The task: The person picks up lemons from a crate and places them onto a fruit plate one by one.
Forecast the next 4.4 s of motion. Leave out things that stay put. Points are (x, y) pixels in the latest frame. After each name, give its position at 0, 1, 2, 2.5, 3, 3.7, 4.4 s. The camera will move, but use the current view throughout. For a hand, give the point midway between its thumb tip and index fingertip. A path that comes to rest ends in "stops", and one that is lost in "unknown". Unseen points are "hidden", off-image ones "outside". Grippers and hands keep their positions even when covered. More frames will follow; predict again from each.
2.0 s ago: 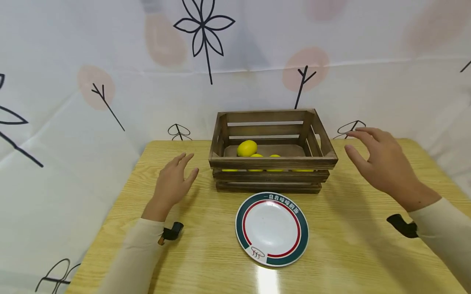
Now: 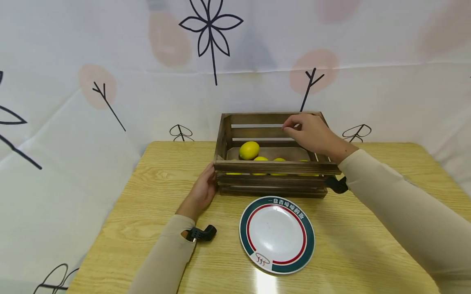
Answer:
yellow lemon: (280, 165) (280, 165) (280, 165) (280, 165) (279, 163) (276, 157) (273, 152)
right hand: (290, 130) (282, 138) (281, 155) (280, 163) (278, 165) (278, 161) (273, 152)

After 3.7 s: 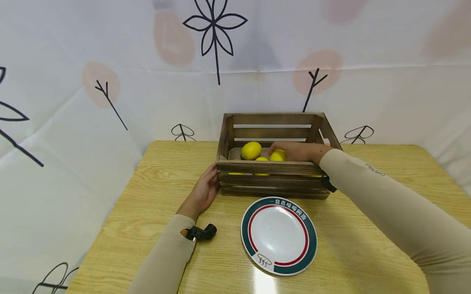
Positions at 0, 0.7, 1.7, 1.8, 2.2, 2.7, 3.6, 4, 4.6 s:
yellow lemon: (278, 158) (276, 152) (276, 135) (277, 133) (280, 135) (279, 158) (273, 196) (272, 211) (274, 220)
right hand: (280, 161) (276, 153) (275, 136) (276, 134) (280, 137) (281, 161) (273, 202) (272, 217) (273, 226)

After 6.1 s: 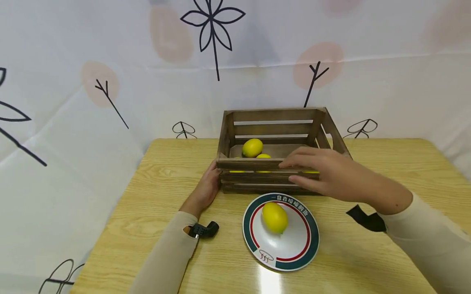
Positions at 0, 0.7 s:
right hand: (292, 177) (294, 136)

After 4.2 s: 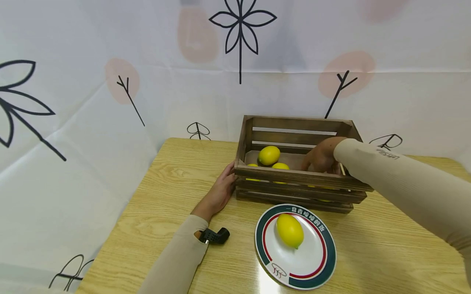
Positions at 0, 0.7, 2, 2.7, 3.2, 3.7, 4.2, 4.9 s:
yellow lemon: (321, 180) (318, 181) (308, 169) (302, 148) (306, 138) (316, 137) (330, 155) (331, 199)
right hand: (315, 182) (313, 181) (308, 174) (305, 148) (309, 136) (320, 135) (335, 153) (333, 194)

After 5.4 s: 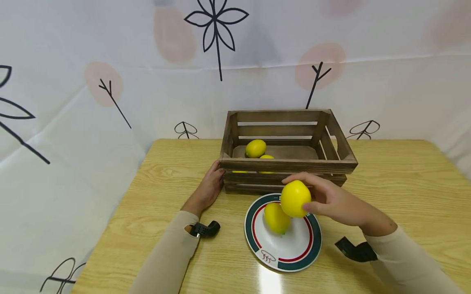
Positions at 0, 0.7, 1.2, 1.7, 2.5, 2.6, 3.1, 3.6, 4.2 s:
yellow lemon: (296, 199) (297, 207) (295, 210) (293, 210) (289, 207) stops
right hand: (301, 194) (299, 203) (296, 206) (293, 205) (295, 196) (296, 193) (309, 179) (304, 139) unknown

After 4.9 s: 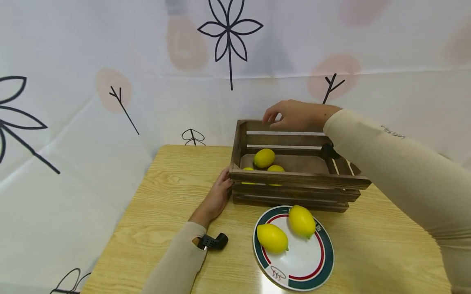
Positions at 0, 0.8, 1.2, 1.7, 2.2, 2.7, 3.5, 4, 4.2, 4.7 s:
yellow lemon: (264, 158) (264, 158) (264, 158) (264, 159) (265, 159) (266, 159) (270, 151) (270, 139) (273, 135) (278, 133)

